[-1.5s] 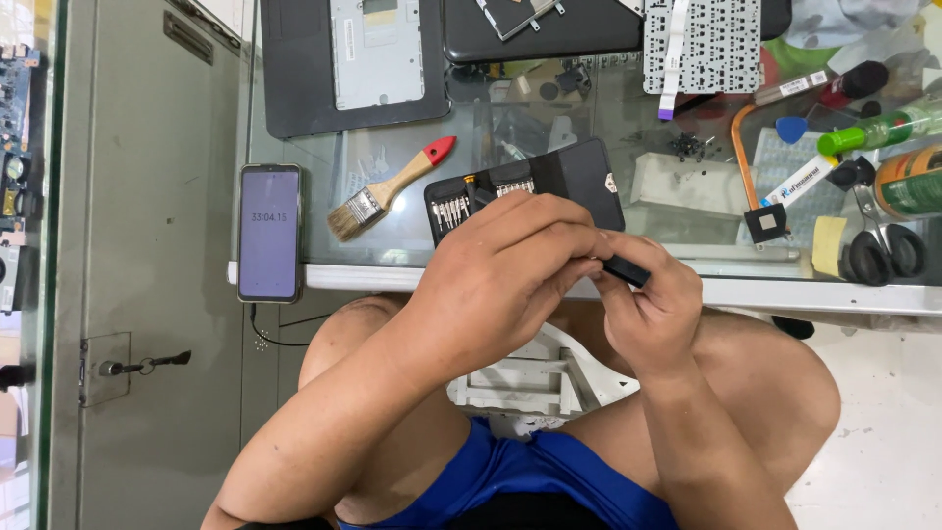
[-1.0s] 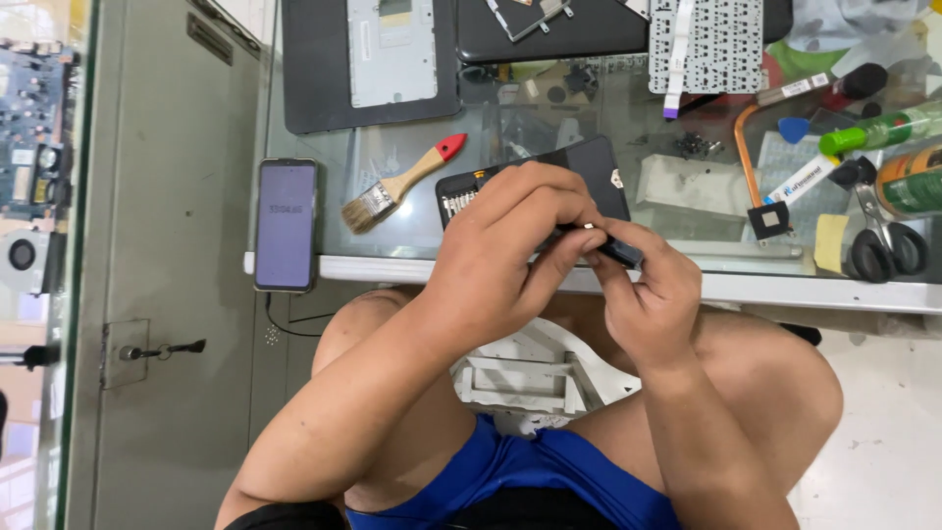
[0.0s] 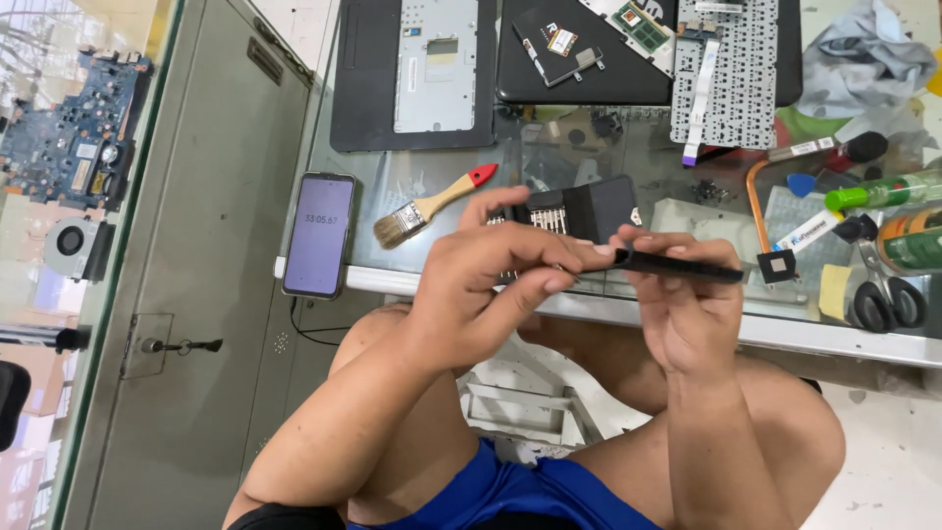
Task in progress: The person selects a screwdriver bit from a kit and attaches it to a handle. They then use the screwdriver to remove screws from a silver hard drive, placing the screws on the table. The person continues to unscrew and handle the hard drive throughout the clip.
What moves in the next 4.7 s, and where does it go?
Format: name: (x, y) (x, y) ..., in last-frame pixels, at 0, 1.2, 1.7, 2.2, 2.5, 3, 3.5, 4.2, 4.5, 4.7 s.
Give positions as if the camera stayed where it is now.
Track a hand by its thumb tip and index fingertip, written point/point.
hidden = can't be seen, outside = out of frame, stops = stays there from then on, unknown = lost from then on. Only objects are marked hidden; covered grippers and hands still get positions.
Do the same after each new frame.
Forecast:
silver laptop optical drive with yellow label: (670, 265) (638, 272) (666, 237) (663, 232) (665, 232) (666, 232) (619, 246) (620, 244) (623, 245) (624, 253)
small silver screwdriver bit: hidden (585, 311) (555, 237) (553, 234) (556, 236) (553, 231) hidden hidden hidden hidden
left hand: (562, 274)/(574, 268) (591, 311)/(603, 303) (536, 225)/(546, 227) (533, 220)/(543, 222) (540, 226)/(552, 219) (539, 220)/(550, 217) (641, 320)/(645, 313) (638, 304)/(659, 303) (644, 298)/(657, 300) (635, 284)/(647, 288)
right hand: (668, 279)/(677, 263) (690, 275)/(708, 267) (708, 282)/(717, 298) (705, 289)/(706, 304) (696, 296)/(696, 312) (699, 303)/(677, 320) (641, 287)/(672, 291) (631, 287)/(657, 285) stops

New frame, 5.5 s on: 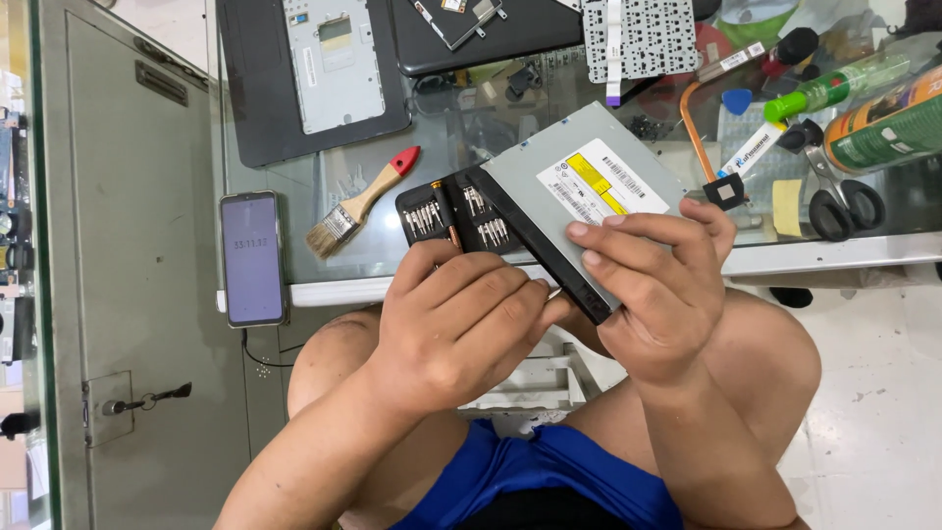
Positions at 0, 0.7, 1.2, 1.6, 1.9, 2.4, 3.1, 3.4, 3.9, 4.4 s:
silver laptop optical drive with yellow label: (584, 199) (602, 197) (633, 194) (746, 156) (684, 169) (615, 221) (510, 218) (467, 212) (501, 227) (477, 252)
small silver screwdriver bit: (553, 293) (565, 305) (468, 207) (434, 173) (455, 146) hidden hidden hidden (450, 156) (450, 156)
left hand: (568, 296)/(536, 298) (582, 311)/(553, 304) (455, 217)/(458, 212) (419, 169)/(438, 167) (427, 154)/(437, 166) (456, 165)/(447, 182) (457, 252)/(465, 246) (404, 242)/(420, 237) (410, 242)/(431, 232) (444, 273)/(445, 255)
right hand: (622, 253)/(591, 265) (628, 278)/(599, 285) (648, 216)/(685, 230) (782, 193)/(836, 192) (728, 202)/(771, 201) (610, 240)/(656, 245) (517, 265)/(510, 275) (560, 265)/(589, 204) (594, 270)/(599, 223) (569, 260)/(568, 228)

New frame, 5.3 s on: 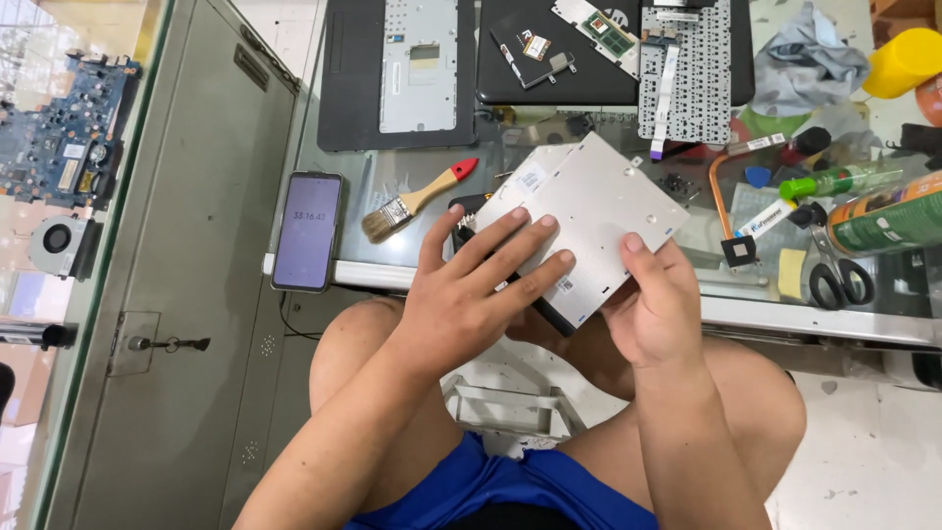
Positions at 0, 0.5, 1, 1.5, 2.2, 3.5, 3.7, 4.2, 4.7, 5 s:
silver laptop optical drive with yellow label: (581, 224) (592, 231) (583, 227) (557, 258) (596, 250) (564, 306) (577, 287) (572, 322) (560, 319) (568, 318)
left hand: (516, 263)/(570, 252) (488, 246)/(484, 182) (513, 259)/(509, 239) (476, 247)/(505, 254) (523, 264)/(539, 237) (717, 161)/(711, 145) (730, 162)/(701, 142) (729, 126)/(722, 121) (653, 167)/(656, 178) (658, 155)/(655, 163)
right hand: (637, 235)/(620, 209) (638, 245)/(647, 209) (621, 253)/(647, 218) (602, 276)/(649, 210) (652, 273)/(642, 239) (579, 312)/(566, 312) (591, 310)/(568, 301) (589, 316)/(578, 317) (574, 315)/(595, 322) (589, 315)/(599, 323)

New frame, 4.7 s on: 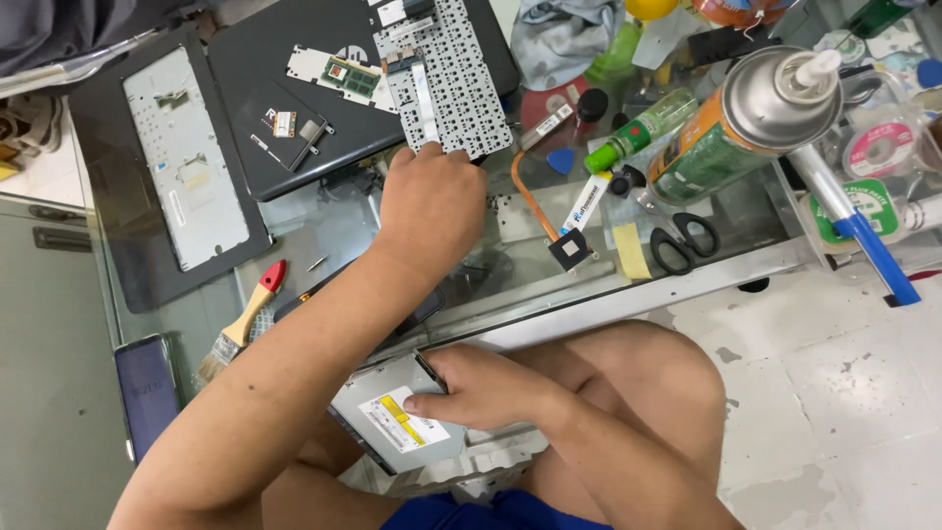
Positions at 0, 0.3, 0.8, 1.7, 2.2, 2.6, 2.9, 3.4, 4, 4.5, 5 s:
silver laptop optical drive with yellow label: (397, 415) (397, 417) (400, 419) (400, 323) (472, 372) (485, 366) (504, 354) (502, 367) (502, 364) (486, 362) (478, 367)
black curved tweezers: hidden hidden hidden (212, 332) (281, 422) (291, 471) (321, 475) (339, 481) (345, 468) (335, 455) (343, 440)
left hand: (449, 201)/(460, 209) (451, 185)/(454, 193) (457, 195)/(472, 191) (205, 363)/(216, 301) (259, 434)/(279, 417) (258, 489)/(296, 443) (311, 488)/(309, 489) (344, 489)/(328, 491) (351, 468)/(339, 481) (339, 457)/(328, 476) (347, 448)/(331, 473)
right hand: (410, 404)/(440, 397) (418, 404)/(437, 403) (407, 410)/(453, 401) (438, 344)/(440, 292) (482, 325)/(467, 326) (486, 310)/(459, 329) (518, 307)/(481, 315) (536, 325)/(489, 319) (535, 325)/(494, 319) (523, 323)/(492, 320) (511, 342)/(492, 329)

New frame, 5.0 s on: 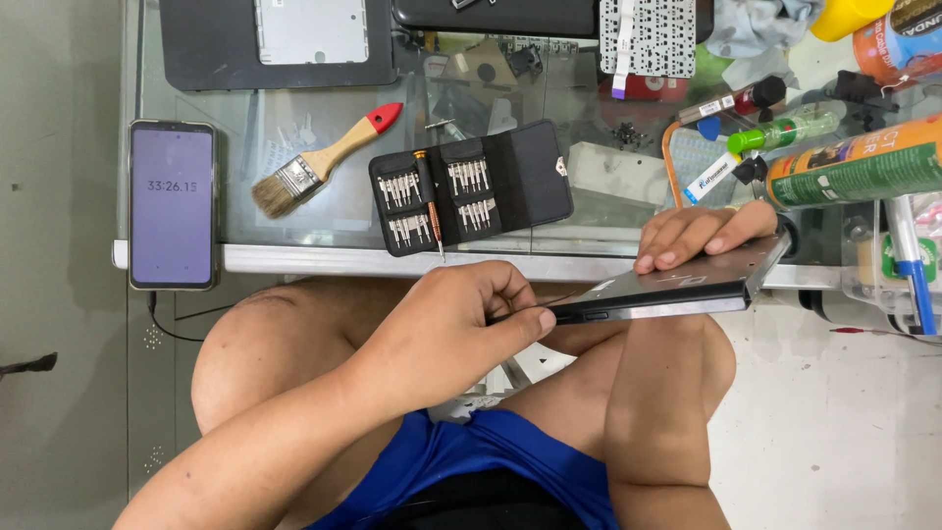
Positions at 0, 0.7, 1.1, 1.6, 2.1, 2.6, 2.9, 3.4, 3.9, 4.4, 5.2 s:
silver laptop optical drive with yellow label: (674, 283) (668, 282) (666, 279) (658, 274) (652, 271) (648, 270) (646, 265) (638, 272) (625, 240) (605, 201) (578, 238)
black curved tweezers: (515, 312) (510, 309) (504, 308) (503, 302) (502, 300) (501, 300) (502, 296) (504, 303) (479, 268) (453, 208) (457, 216)
left hand: (549, 318)/(525, 337) (542, 314)/(519, 325) (537, 312)/(514, 328) (534, 305)/(509, 322) (533, 304)/(511, 319) (533, 304)/(509, 321) (533, 304)/(511, 319) (538, 308)/(516, 323) (516, 273)/(496, 296) (473, 214)/(480, 210) (513, 215)/(512, 209)
right hand: (735, 268)/(716, 251) (739, 261)/(707, 247) (739, 268)/(704, 247) (738, 266)/(698, 240) (734, 263)/(690, 235) (729, 255)/(686, 233) (726, 254)/(685, 230) (704, 221)/(687, 230) (701, 225)/(677, 206) (671, 175)/(659, 171) (623, 209)/(631, 201)

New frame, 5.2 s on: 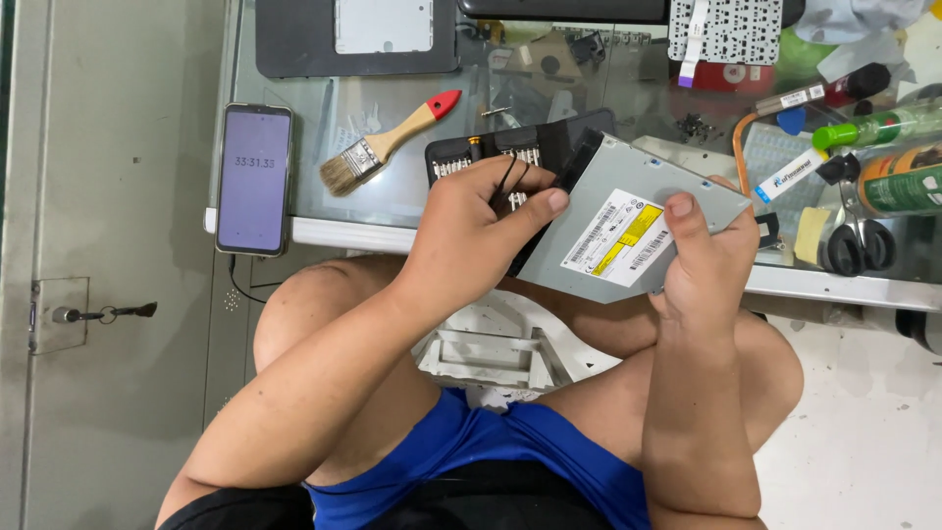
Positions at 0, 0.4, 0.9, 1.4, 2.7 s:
silver laptop optical drive with yellow label: (626, 224) (620, 226) (609, 222) (605, 191) (843, 162)
black curved tweezers: (500, 191) (491, 196) (493, 187) (454, 153) (713, 200)
left hand: (556, 192)/(556, 188) (549, 192)/(552, 189) (544, 190)/(542, 186) (483, 131)/(506, 122) (649, 177)/(634, 149)
right hand: (680, 198)/(689, 191) (676, 202)/(686, 199) (675, 191)/(666, 189) (673, 224)/(676, 181) (850, 241)/(897, 178)

